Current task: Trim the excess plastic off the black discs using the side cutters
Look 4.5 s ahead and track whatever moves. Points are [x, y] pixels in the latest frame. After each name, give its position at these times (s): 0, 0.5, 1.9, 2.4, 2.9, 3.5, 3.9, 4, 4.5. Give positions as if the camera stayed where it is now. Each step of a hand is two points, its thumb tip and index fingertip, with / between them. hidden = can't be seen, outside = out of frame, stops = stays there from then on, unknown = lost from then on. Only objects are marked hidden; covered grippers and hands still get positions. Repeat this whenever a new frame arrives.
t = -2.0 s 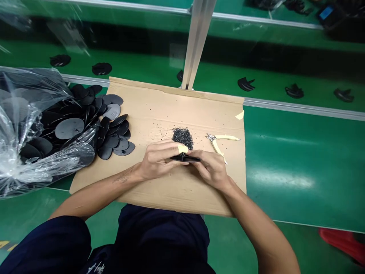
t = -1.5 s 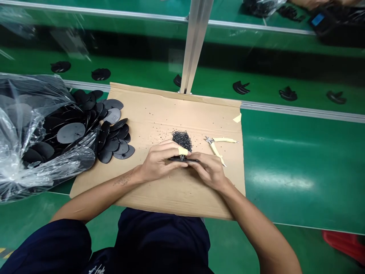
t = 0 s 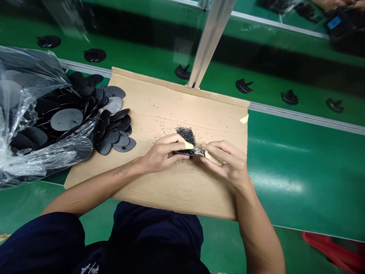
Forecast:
yellow-handled side cutters: [208, 155] [209, 157] [207, 166] [213, 154] [210, 154] [209, 155] [208, 154] stops
left hand: [190, 157]/[194, 150] [191, 159]/[197, 151] [182, 146]/[188, 145] [182, 147]/[192, 146] [180, 148]/[192, 146] [181, 150]/[192, 148] [181, 153]/[191, 150] [182, 153]/[191, 149] [183, 150]/[187, 145]
right hand: [200, 157]/[198, 146] [201, 159]/[198, 148] [197, 165]/[197, 154] [203, 154]/[204, 145] [204, 153]/[203, 146] [206, 152]/[201, 147] [202, 155]/[199, 146] [203, 154]/[199, 146] [203, 151]/[200, 142]

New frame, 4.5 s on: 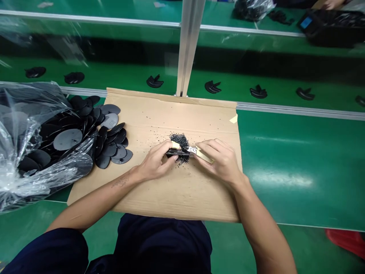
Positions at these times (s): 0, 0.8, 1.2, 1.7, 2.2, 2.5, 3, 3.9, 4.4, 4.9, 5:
yellow-handled side cutters: [200, 153] [209, 144] [208, 142] [210, 142] [202, 142] stops
black plastic disc assembly: [178, 153] [138, 78] [134, 76] [114, 82] stops
black ribbed plastic piece: [155, 81] [155, 81] [155, 81] [157, 81] [200, 148] [205, 146] [197, 154] [188, 156] stops
black oval disc: hidden hidden hidden hidden hidden [112, 121] [179, 148] [181, 155] [183, 158] stops
left hand: [176, 154]/[180, 149] [132, 84]/[136, 78] [131, 80]/[134, 79] [156, 73]/[160, 69] [180, 141]/[179, 138] [115, 126]/[113, 125] [173, 141]/[172, 140] [180, 152]/[184, 142] [182, 155]/[187, 144] [183, 155]/[185, 146] [184, 156]/[185, 152]
right hand: [196, 153]/[192, 146] [205, 143]/[204, 139] [207, 142]/[203, 137] [208, 141]/[204, 138] [198, 147]/[195, 139] [202, 144]/[201, 141] [195, 153]/[193, 147] [186, 156]/[191, 155] [185, 155]/[193, 160] [186, 155]/[193, 163] [186, 156]/[191, 163]

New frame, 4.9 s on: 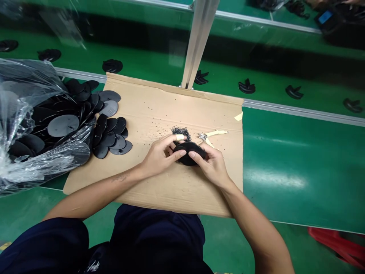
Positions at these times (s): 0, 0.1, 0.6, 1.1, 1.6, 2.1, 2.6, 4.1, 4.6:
yellow-handled side cutters: [209, 138] [209, 138] [209, 138] [209, 138] [209, 138] [209, 138] [209, 138] [203, 150] [202, 149]
black ribbed plastic piece: [191, 153] [190, 153] [184, 156] [186, 156] [185, 158] [182, 154] [178, 169] [179, 146] [177, 147]
black oval disc: [187, 153] [188, 153] [183, 158] [185, 158] [184, 159] [181, 155] [177, 169] [178, 147] [176, 148]
left hand: [186, 149]/[188, 140] [187, 150]/[188, 145] [188, 160]/[192, 148] [187, 161]/[192, 151] [188, 161]/[192, 152] [187, 160]/[190, 150] [187, 162]/[186, 163] [184, 149]/[187, 141] [184, 150]/[187, 143]
right hand: [189, 149]/[195, 158] [189, 151]/[193, 158] [187, 157]/[185, 157] [187, 158]/[183, 156] [187, 158]/[182, 156] [191, 157]/[189, 152] [189, 162]/[186, 161] [196, 152]/[195, 139] [197, 152]/[196, 142]

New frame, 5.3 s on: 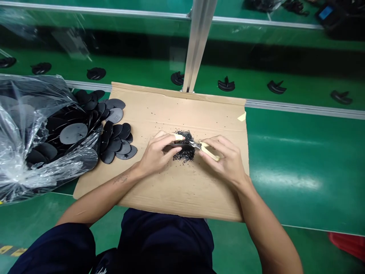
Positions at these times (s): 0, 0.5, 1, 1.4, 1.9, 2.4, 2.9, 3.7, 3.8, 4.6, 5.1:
yellow-handled side cutters: [206, 149] [195, 166] [204, 154] [204, 154] [202, 155] [205, 155] [206, 150] [211, 140] [211, 141] [214, 140] [214, 140]
black ribbed plastic piece: [179, 145] [179, 152] [185, 153] [184, 153] [184, 155] [183, 155] [184, 147] [153, 65] [130, 72] stops
black oval disc: [178, 146] [178, 152] [184, 154] [183, 155] [183, 156] [183, 155] [183, 147] [153, 65] [130, 72] stops
black ribbed plastic piece: [178, 78] [178, 78] [178, 78] [178, 78] [178, 78] [178, 78] [178, 78] [178, 78] [175, 58] [197, 163] [204, 161]
left hand: [181, 147]/[183, 140] [183, 151]/[185, 148] [181, 151]/[187, 148] [180, 151]/[187, 149] [185, 156]/[187, 151] [183, 155]/[187, 150] [183, 149]/[188, 143] [153, 75]/[157, 71] [163, 74]/[166, 67] [189, 152]/[190, 145] [122, 131]/[131, 124]
right hand: [199, 152]/[196, 143] [190, 168]/[189, 156] [197, 157]/[196, 145] [198, 156]/[197, 145] [197, 157]/[197, 146] [196, 160]/[195, 148] [198, 153]/[201, 142] [211, 140]/[210, 135] [209, 141]/[209, 134] [195, 157]/[187, 146] [197, 151]/[193, 146]

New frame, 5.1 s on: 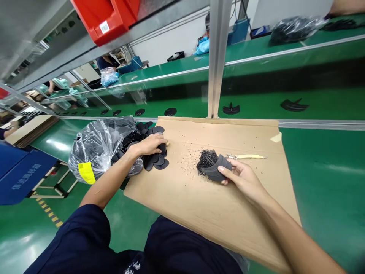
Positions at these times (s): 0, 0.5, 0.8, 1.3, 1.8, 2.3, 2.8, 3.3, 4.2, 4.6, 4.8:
yellow-handled side cutters: [241, 158] [241, 158] [241, 158] [241, 158] [241, 158] [241, 158] [235, 164] [227, 158] [227, 158] [227, 158] [232, 163]
black ribbed plastic piece: [217, 169] [215, 168] [214, 169] [208, 172] [205, 176] [206, 178] [196, 164] [203, 173] [203, 176] [199, 162] [198, 162]
black oval disc: [161, 148] [209, 166] [210, 170] [208, 175] [206, 179] [206, 181] [198, 168] [204, 175] [203, 177] [201, 166] [200, 166]
left hand: [159, 151]/[165, 146] [209, 162]/[203, 158] [210, 168]/[207, 163] [210, 173]/[212, 167] [209, 179]/[213, 173] [209, 181]/[211, 174] [205, 168]/[205, 162] [203, 173]/[210, 174] [204, 169]/[210, 174] [203, 165]/[205, 161] [203, 163]/[204, 159]
right hand: [216, 166]/[215, 165] [213, 170]/[214, 167] [212, 171]/[216, 175] [212, 173]/[215, 181] [213, 179]/[205, 175] [212, 181]/[204, 175] [228, 171]/[233, 155] [212, 179]/[207, 178] [211, 176]/[208, 174] [224, 174]/[228, 153] [232, 168]/[234, 157]

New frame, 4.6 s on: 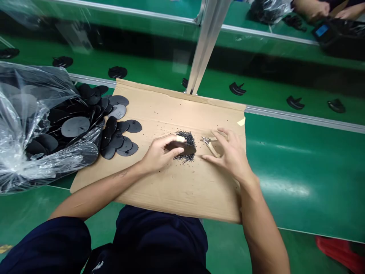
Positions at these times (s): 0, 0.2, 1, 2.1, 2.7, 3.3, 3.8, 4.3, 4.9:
yellow-handled side cutters: [211, 145] [212, 146] [206, 154] [209, 151] [212, 157] [206, 154] [204, 155] [207, 154] [215, 144]
black ribbed plastic piece: [181, 148] [180, 148] [181, 152] [182, 146] [183, 149] [185, 153] [185, 155] [184, 155] [174, 107]
black oval disc: [181, 149] [179, 149] [180, 153] [181, 146] [182, 150] [184, 153] [184, 156] [184, 156] [174, 107]
left hand: [183, 148]/[185, 143] [182, 147]/[184, 141] [185, 153]/[189, 146] [181, 146]/[182, 139] [181, 149]/[186, 146] [183, 153]/[187, 149] [182, 153]/[190, 151] [185, 158]/[190, 150] [172, 93]/[170, 107]
right hand: [200, 154]/[205, 133] [207, 148]/[209, 136] [199, 158]/[198, 145] [202, 153]/[199, 146] [200, 160]/[199, 148] [199, 157]/[198, 146] [202, 155]/[197, 149] [200, 155]/[197, 146] [208, 143]/[208, 137]

